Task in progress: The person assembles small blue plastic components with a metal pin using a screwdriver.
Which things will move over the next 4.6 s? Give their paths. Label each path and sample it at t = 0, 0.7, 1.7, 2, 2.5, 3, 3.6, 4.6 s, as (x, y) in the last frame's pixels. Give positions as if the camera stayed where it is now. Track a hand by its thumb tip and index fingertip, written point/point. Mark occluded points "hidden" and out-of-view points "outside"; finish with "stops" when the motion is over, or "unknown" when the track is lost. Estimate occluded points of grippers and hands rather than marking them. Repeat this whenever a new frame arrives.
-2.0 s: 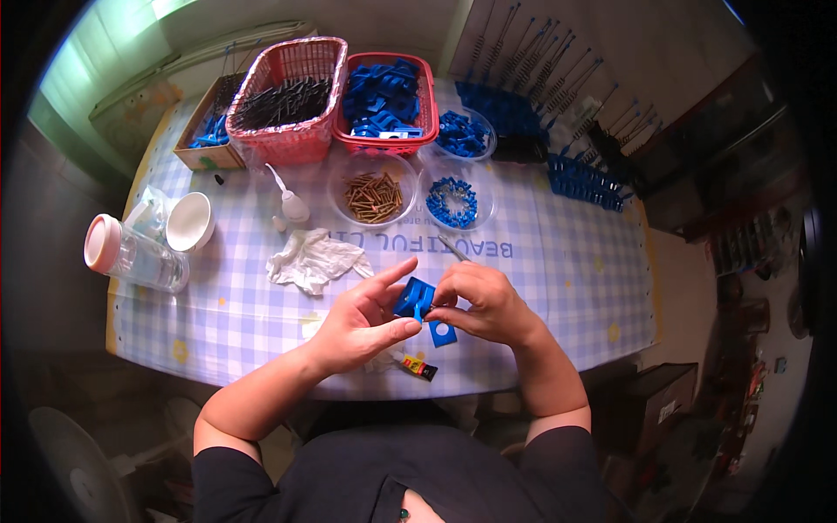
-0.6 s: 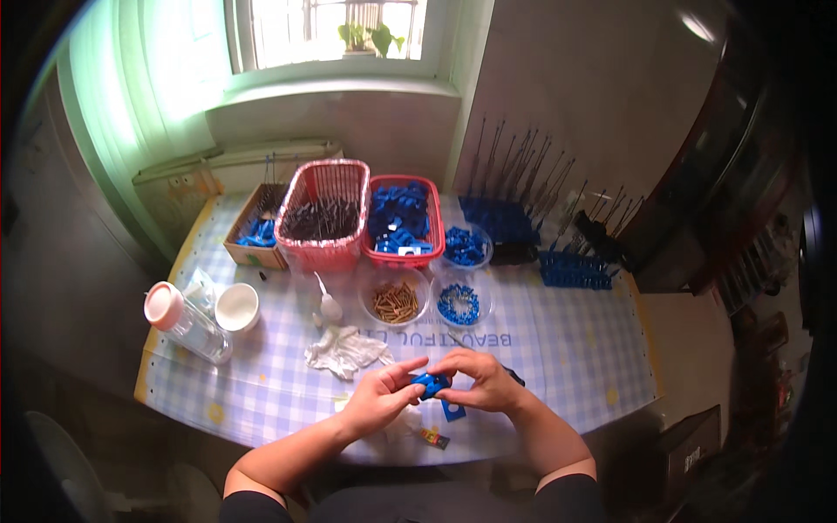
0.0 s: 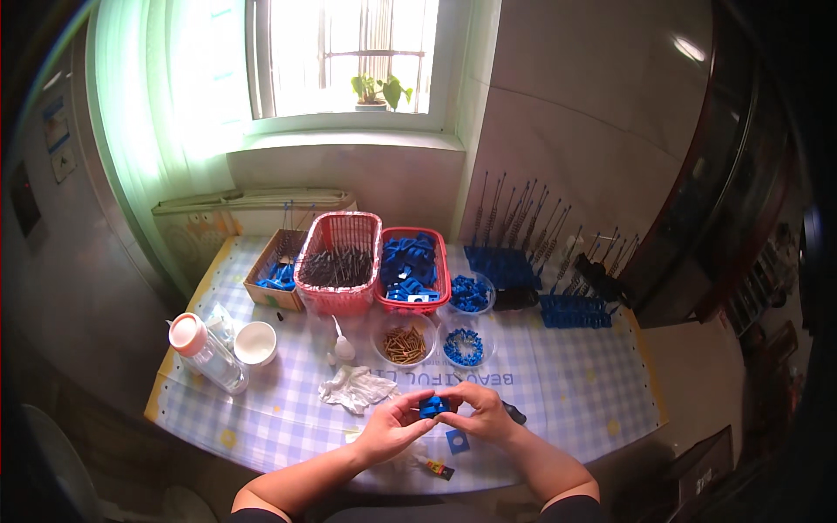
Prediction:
blue plastic bracket with lever: (433, 408) (427, 402) (415, 391) (417, 399) (427, 403) (424, 400) (428, 406) (395, 370)
black-handled screwdriver: (506, 408) (506, 408) (487, 396) (488, 399) (479, 379) (450, 394) (442, 394) (452, 399)
left hand: (431, 420)/(434, 393) (428, 412)/(430, 390) (410, 409)/(408, 370) (412, 416)/(410, 388) (420, 412)/(424, 377) (421, 410)/(421, 387) (429, 416)/(425, 397) (390, 378)/(391, 358)
right hand: (440, 419)/(437, 397) (442, 413)/(433, 393) (486, 408)/(496, 389) (492, 414)/(501, 397) (482, 401)/(478, 386) (451, 415)/(447, 400) (439, 416)/(438, 395) (470, 417)/(463, 393)

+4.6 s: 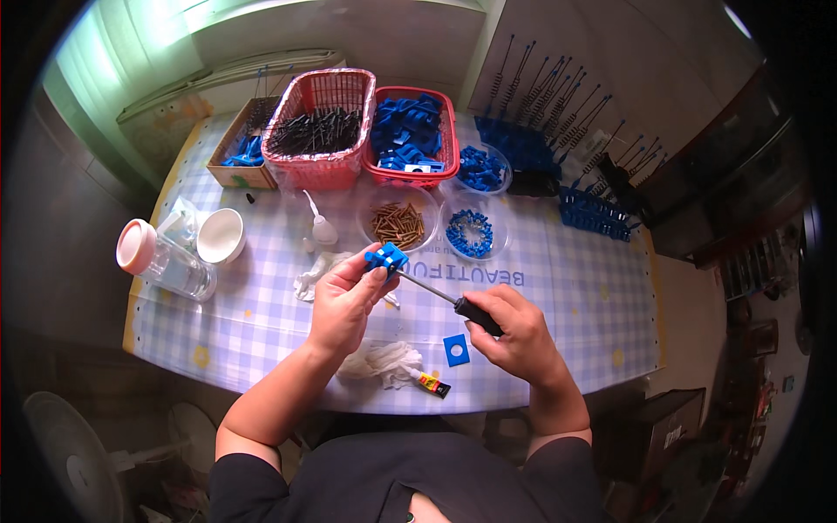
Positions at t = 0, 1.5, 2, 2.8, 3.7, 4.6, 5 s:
black-handled screwdriver: (456, 303) (451, 308) (440, 310) (444, 300) (446, 306) stops
right hand: (474, 326)/(469, 295) (464, 327)/(464, 300) (447, 330)/(450, 305) (452, 317)/(460, 301) (453, 319)/(457, 305) (457, 314)/(462, 297) (456, 319)/(456, 309)

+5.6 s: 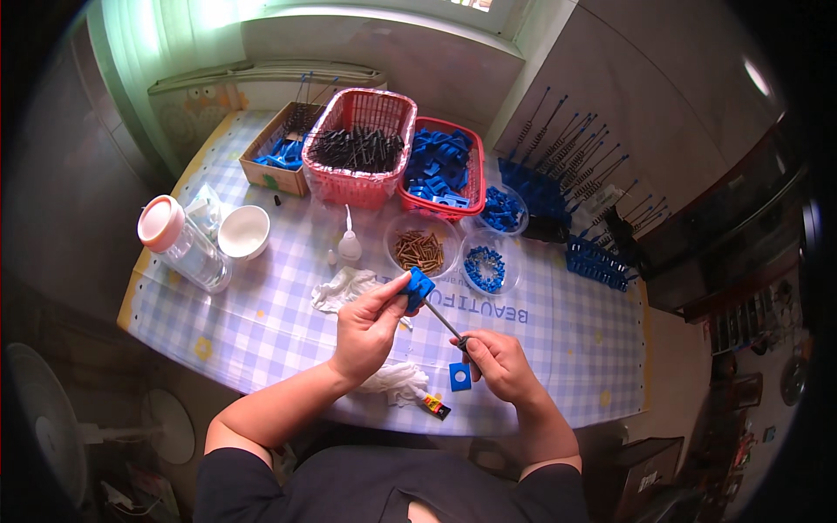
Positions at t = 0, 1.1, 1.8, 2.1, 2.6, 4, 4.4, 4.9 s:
blue plastic bracket with lever: (418, 289) (418, 289) (429, 288) (427, 286) (422, 292) (435, 328) (438, 333) (443, 342)
black-handled screwdriver: (460, 339) (470, 324) (482, 321) (476, 324) (468, 327) (481, 331) (470, 330) (459, 325)
left hand: (403, 300)/(409, 274) (411, 308)/(410, 279) (419, 311)/(418, 283) (414, 312)/(416, 282) (419, 312)/(415, 275) (431, 338)/(436, 315) (434, 343)/(436, 324) (436, 349)/(435, 332)
right hand: (460, 353)/(459, 344) (468, 341)/(478, 323) (480, 327)/(495, 314) (477, 339)/(480, 330) (471, 341)/(467, 334) (484, 347)/(485, 337) (474, 346)/(473, 340) (456, 344)/(453, 333)

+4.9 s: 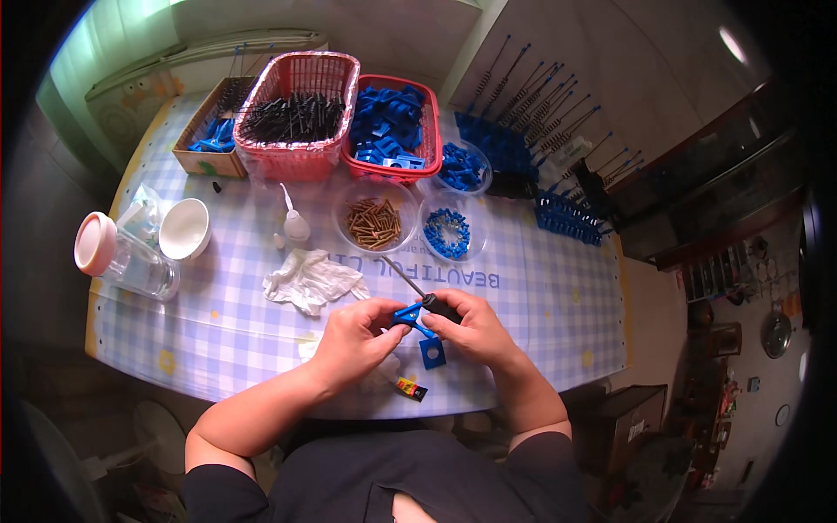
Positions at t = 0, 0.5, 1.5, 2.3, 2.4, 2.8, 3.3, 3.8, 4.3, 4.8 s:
blue plastic bracket with lever: (411, 318) (409, 321) (403, 306) (401, 304) (404, 304) (405, 306) (407, 310) (410, 313) stops
black-handled screwdriver: (425, 298) (422, 300) (435, 295) (435, 297) (436, 296) (435, 298) (433, 300) (433, 302) (428, 309) (428, 315)
right hand: (424, 320)/(420, 307) (421, 323)/(419, 312) (432, 320)/(431, 307) (434, 320)/(435, 309) stops

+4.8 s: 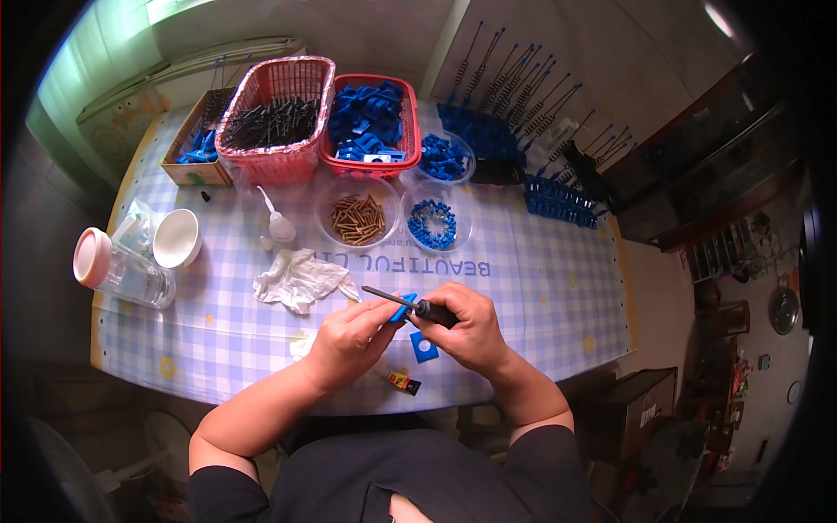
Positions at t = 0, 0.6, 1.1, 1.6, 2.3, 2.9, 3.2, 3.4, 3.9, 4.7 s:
blue plastic bracket with lever: (403, 309) (405, 309) (404, 309) (397, 303) (385, 288) (394, 309) (382, 292) (367, 278) (364, 276) (356, 269)
black-handled screwdriver: (416, 307) (413, 312) (420, 302) (431, 285) (431, 276) (419, 285) (421, 285) (433, 294) (428, 304) (420, 308)
left hand: (397, 322)/(402, 306) (397, 322)/(402, 307) (395, 321)/(402, 302) (392, 315)/(399, 295) (371, 288)/(378, 268) (380, 296)/(397, 299) (364, 285)/(380, 286) (347, 272)/(362, 269) (346, 270)/(355, 258) (347, 275)/(350, 253)
right hand: (418, 321)/(423, 305) (420, 323)/(421, 307) (419, 317)/(422, 304) (425, 306)/(428, 297) (428, 305)/(430, 286) (408, 314)/(409, 300) (425, 314)/(424, 293) (442, 319)/(439, 296) (442, 322)/(436, 292) (432, 328)/(427, 298)

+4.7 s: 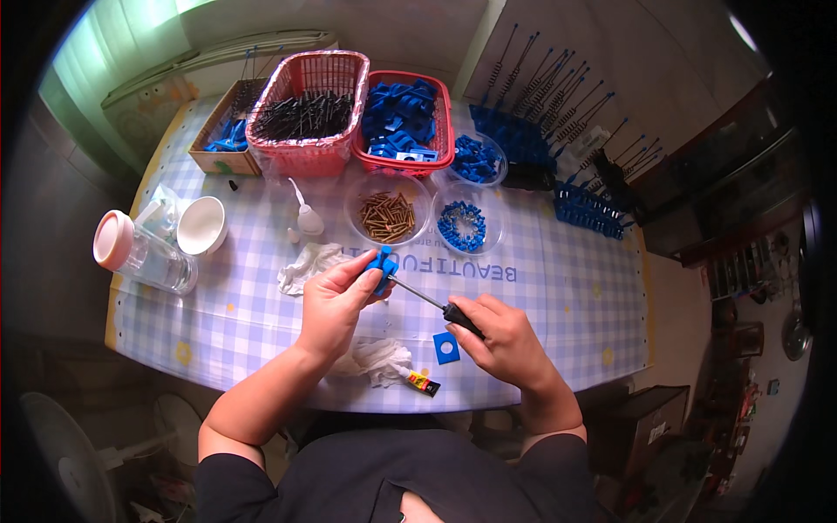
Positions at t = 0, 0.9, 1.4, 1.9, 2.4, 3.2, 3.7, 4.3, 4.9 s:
blue plastic bracket with lever: (383, 267) (420, 302) (424, 314) (424, 315) (425, 317) (426, 316) (418, 307) (414, 301) (425, 314)
black-handled screwdriver: (445, 310) (456, 288) (449, 292) (445, 295) (445, 295) (452, 291) (468, 283) (451, 286) (453, 283)
left hand: (374, 273)/(378, 250) (414, 314)/(418, 296) (422, 328)/(430, 308) (423, 329)/(431, 310) (422, 330)/(431, 310) (422, 329)/(429, 310) (414, 320)/(421, 303) (410, 314)/(416, 300) (420, 328)/(424, 306)
right hand: (455, 330)/(453, 300) (446, 318)/(456, 292) (441, 317)/(443, 305) (442, 321)/(442, 307) (444, 323)/(442, 306) (449, 319)/(448, 301) (481, 303)/(481, 283) (464, 303)/(463, 280) (446, 321)/(446, 311)

